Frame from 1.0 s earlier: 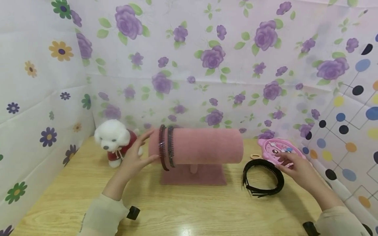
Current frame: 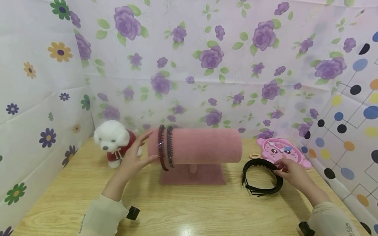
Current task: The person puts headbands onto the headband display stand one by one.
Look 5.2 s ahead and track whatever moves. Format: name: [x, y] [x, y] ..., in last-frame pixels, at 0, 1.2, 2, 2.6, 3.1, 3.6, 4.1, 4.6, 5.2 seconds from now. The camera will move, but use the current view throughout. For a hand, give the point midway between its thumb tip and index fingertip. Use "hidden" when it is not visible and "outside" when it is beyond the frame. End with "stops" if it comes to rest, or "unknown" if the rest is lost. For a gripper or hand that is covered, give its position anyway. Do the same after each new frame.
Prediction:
black toothed headband: [263, 174] [267, 170] [273, 160] [270, 154] [265, 146] [257, 138] [244, 139] [236, 144] [236, 144]
right hand: [270, 168] [274, 162] [282, 151] [279, 143] [274, 137] [262, 129] [241, 129] [231, 133] [229, 135]

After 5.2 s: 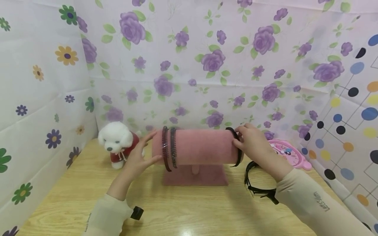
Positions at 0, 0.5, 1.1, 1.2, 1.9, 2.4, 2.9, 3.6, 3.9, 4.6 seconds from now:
black toothed headband: [238, 144] [238, 144] [238, 145] [237, 145] [234, 145] [234, 145] [230, 146] [224, 147] [222, 146] [216, 146]
right hand: [231, 135] [235, 137] [233, 142] [232, 143] [229, 142] [227, 142] [224, 143] [218, 142] [215, 142] [209, 142]

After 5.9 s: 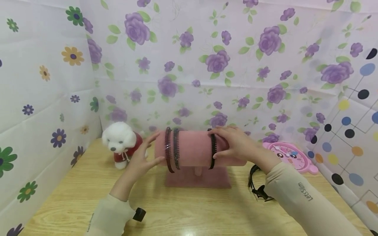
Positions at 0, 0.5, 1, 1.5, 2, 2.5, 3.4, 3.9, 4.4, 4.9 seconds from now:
black toothed headband: [214, 148] [210, 148] [207, 148] [204, 148] [200, 149] [196, 149] [190, 149] [186, 149] stops
right hand: [208, 144] [205, 144] [201, 145] [198, 144] [195, 145] [191, 145] [184, 145] [181, 145] [179, 145] [181, 143]

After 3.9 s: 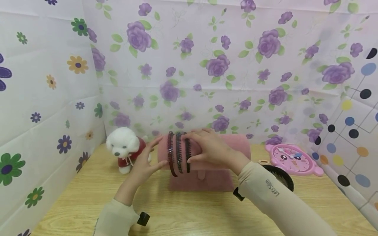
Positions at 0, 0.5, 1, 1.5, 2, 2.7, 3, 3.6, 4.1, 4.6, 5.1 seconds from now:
right hand: [183, 149] [181, 149] [183, 146] [191, 144] [204, 144] [227, 147] [238, 152] [258, 160] [269, 164] [275, 167] [280, 172]

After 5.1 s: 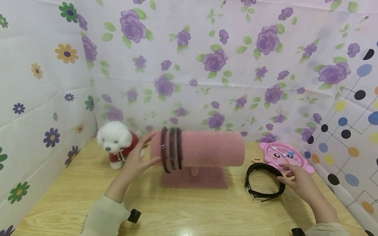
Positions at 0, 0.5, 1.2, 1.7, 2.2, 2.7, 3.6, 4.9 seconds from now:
dark beaded toothed headband: [266, 180] [266, 180] [268, 181] [271, 182] [277, 177] [279, 167] [269, 146] [245, 149]
right hand: [273, 170] [274, 175] [277, 176] [281, 173] [282, 167] [285, 160] [270, 146] [239, 149]

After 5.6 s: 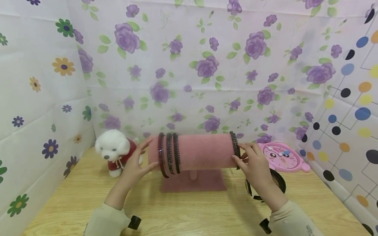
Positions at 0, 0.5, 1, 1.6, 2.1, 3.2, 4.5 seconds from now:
dark beaded toothed headband: [236, 149] [236, 148] [236, 148] [236, 150] [235, 148] [226, 150] [211, 150]
right hand: [232, 151] [233, 148] [229, 146] [228, 150] [228, 150] [219, 150] [205, 151]

